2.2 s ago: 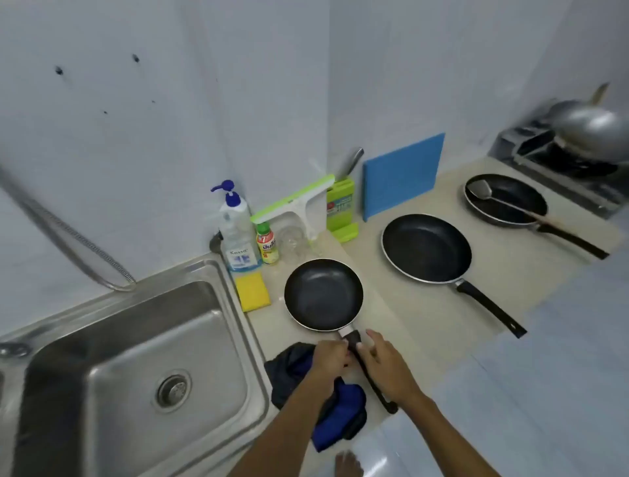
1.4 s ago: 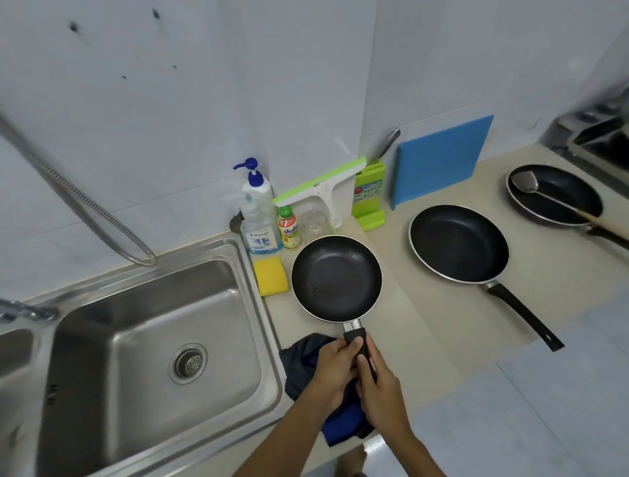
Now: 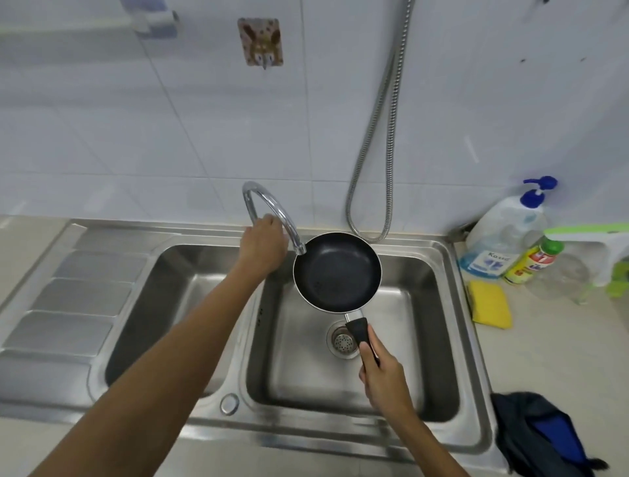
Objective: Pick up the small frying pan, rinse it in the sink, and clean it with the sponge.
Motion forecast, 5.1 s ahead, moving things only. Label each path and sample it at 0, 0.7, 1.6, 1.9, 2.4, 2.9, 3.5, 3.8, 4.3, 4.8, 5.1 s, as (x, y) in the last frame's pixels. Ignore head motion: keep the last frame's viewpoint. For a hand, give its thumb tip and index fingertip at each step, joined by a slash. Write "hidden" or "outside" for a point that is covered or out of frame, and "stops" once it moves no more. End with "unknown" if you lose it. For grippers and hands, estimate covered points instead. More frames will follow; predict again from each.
small black frying pan: (338, 274) (330, 281) (329, 288) (328, 289) (331, 282) (326, 286) (337, 287) (353, 280) (362, 287) (358, 297) (362, 289)
yellow sponge: (489, 304) (489, 304) (489, 304) (489, 304) (489, 304) (489, 304) (489, 304) (489, 304) (432, 287) (364, 266) (330, 297)
left hand: (281, 236)/(275, 224) (275, 266)/(264, 243) (279, 271)/(260, 247) (291, 269)/(266, 242) (298, 262)/(281, 240) (351, 336)/(364, 360) (373, 331)/(381, 351) (383, 333)/(380, 356) (376, 334)/(368, 359) (363, 352)/(341, 376) (360, 349)/(337, 370)
right hand: (363, 344)/(367, 321) (357, 347)/(360, 323) (357, 352)/(359, 329) (355, 353)/(358, 330) (355, 348)/(359, 325) (364, 359)/(352, 346) (383, 347)/(379, 344) (456, 305)/(470, 294) (424, 292)/(437, 275) (361, 276)/(366, 258) (322, 298)/(329, 289)

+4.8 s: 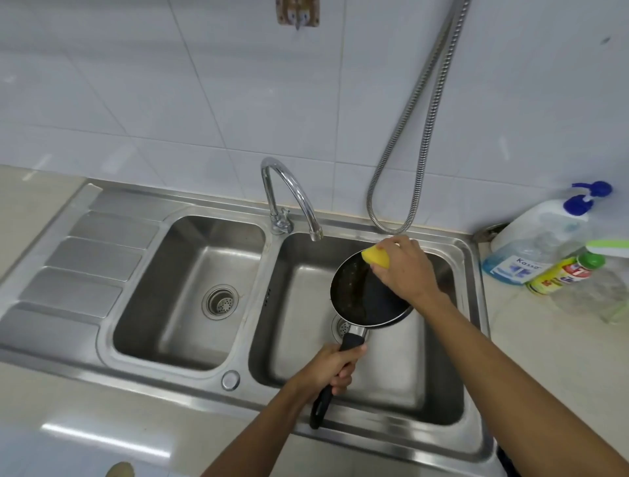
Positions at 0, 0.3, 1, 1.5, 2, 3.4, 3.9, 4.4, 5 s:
small black frying pan: (371, 291) (376, 283) (364, 286) (357, 290) (349, 289) (363, 303) (351, 293) (354, 286) (359, 289)
yellow sponge: (379, 259) (340, 286) (329, 270) (378, 292) (352, 317) (375, 296) (354, 318) (365, 310) (336, 299)
left hand: (369, 348)/(345, 370) (367, 344)/(341, 363) (353, 340)/(341, 355) (345, 344)/(334, 360) (334, 341)/(318, 355) (336, 350)/(319, 361) (319, 341)/(305, 349) (327, 334)/(312, 342) (340, 341)/(328, 354)
right hand: (375, 268)/(383, 250) (333, 287)/(341, 277) (324, 274)/(326, 263) (379, 293)/(376, 286) (350, 315)/(356, 318) (381, 296)/(379, 295) (353, 316)/(351, 316) (359, 265)/(354, 260) (333, 296)/(341, 306)

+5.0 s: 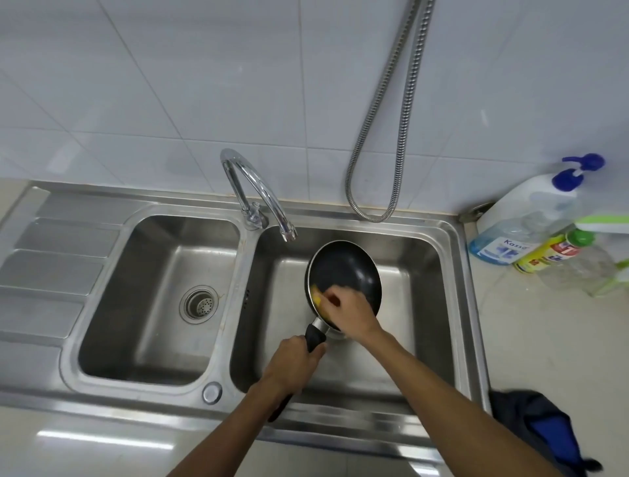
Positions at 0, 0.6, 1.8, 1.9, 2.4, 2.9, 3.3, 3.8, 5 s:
small black frying pan: (343, 285) (347, 287) (318, 286) (317, 286) (322, 292) (335, 293) (349, 291) (363, 288) (336, 274)
yellow sponge: (319, 298) (325, 303) (401, 294) (400, 295) (390, 308) (432, 310) (495, 286) (509, 278) (503, 294)
left hand: (326, 342)/(314, 357) (329, 339)/(319, 358) (313, 343)/(297, 363) (312, 344)/(298, 362) (321, 352)/(305, 371) (340, 356)/(322, 376) (358, 356)/(344, 376) (375, 351)/(369, 374) (307, 326)/(298, 332)
right hand: (316, 295)/(326, 304) (324, 296)/(333, 311) (398, 290)/(398, 308) (398, 292)/(398, 310) (390, 286)/(387, 302) (426, 301)/(436, 298) (487, 287)/(515, 285) (474, 280)/(509, 274) (357, 341)/(363, 324)

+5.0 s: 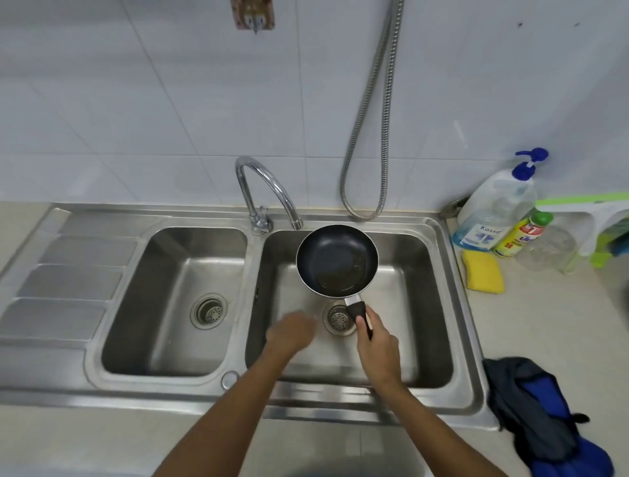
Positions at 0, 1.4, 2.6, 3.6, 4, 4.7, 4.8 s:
small black frying pan: (337, 263) (328, 272) (322, 289) (330, 274) (327, 278) (323, 276) (315, 274)
left hand: (314, 310)/(305, 319) (299, 311)/(291, 317) (349, 305)/(358, 326) (363, 318)/(360, 323) (358, 325)/(355, 328) (352, 324)/(347, 327) (345, 321)/(338, 324)
right hand: (360, 319)/(363, 306) (349, 326)/(358, 311) (362, 338)/(357, 309) (353, 322)/(352, 324) (355, 330)/(346, 339) (350, 325)/(342, 335) (342, 323)/(334, 331)

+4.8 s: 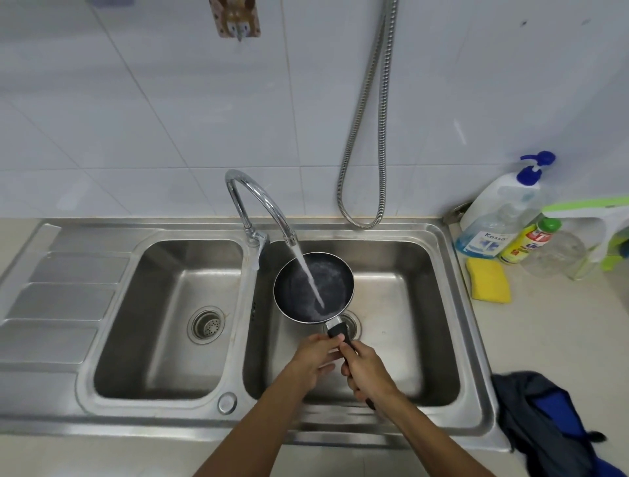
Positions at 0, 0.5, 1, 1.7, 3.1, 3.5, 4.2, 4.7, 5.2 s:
small black frying pan: (313, 289) (321, 296) (338, 283) (347, 274) (365, 298) (352, 303) (334, 287) (358, 268) (337, 292)
blue and dark grey cloth: (548, 425) (548, 425) (548, 425) (548, 425) (571, 445) (514, 383) (349, 270) (340, 311) (368, 270)
chrome faucet lever: (258, 249) (258, 249) (257, 250) (258, 233) stops
left hand: (345, 338)/(339, 341) (332, 343)/(332, 342) (254, 274)/(253, 266) (276, 265)/(272, 260) (402, 357)/(397, 370) (384, 366)/(380, 380) (337, 359)/(321, 385) (348, 349)/(342, 373) (323, 355)/(313, 355)
right hand: (343, 341)/(335, 350) (357, 350)/(358, 362) (374, 343)/(379, 334) (377, 344)/(381, 330) (522, 441)/(547, 400) (496, 390)/(504, 351) (351, 277)/(345, 254) (328, 274)/(328, 262) (353, 246)/(349, 237)

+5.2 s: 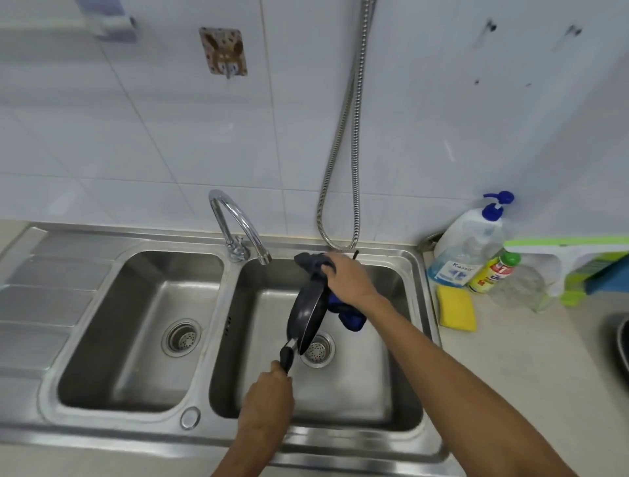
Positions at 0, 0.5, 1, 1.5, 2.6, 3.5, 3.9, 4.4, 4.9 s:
small black frying pan: (309, 311) (312, 311) (342, 319) (339, 316) (324, 310) (319, 309) (304, 310) (304, 310) (293, 281)
blue and dark grey cloth: (336, 291) (337, 313) (337, 285) (339, 318) (357, 325) (343, 284) (299, 264) (347, 303) (335, 360)
left hand: (289, 373)/(281, 372) (263, 359)/(266, 343) (285, 356)/(289, 337) (289, 357)/(287, 342) (304, 380)/(290, 388) (303, 381)/(284, 390) (288, 380)/(271, 389) (285, 384)/(265, 392) (305, 350)/(299, 364)
right hand: (326, 268)/(324, 258) (320, 286)/(315, 277) (315, 275)/(310, 263) (324, 321)/(318, 301) (347, 330)/(343, 323) (339, 293)/(328, 279) (314, 268)/(304, 248) (349, 280)/(341, 273) (337, 322)/(330, 320)

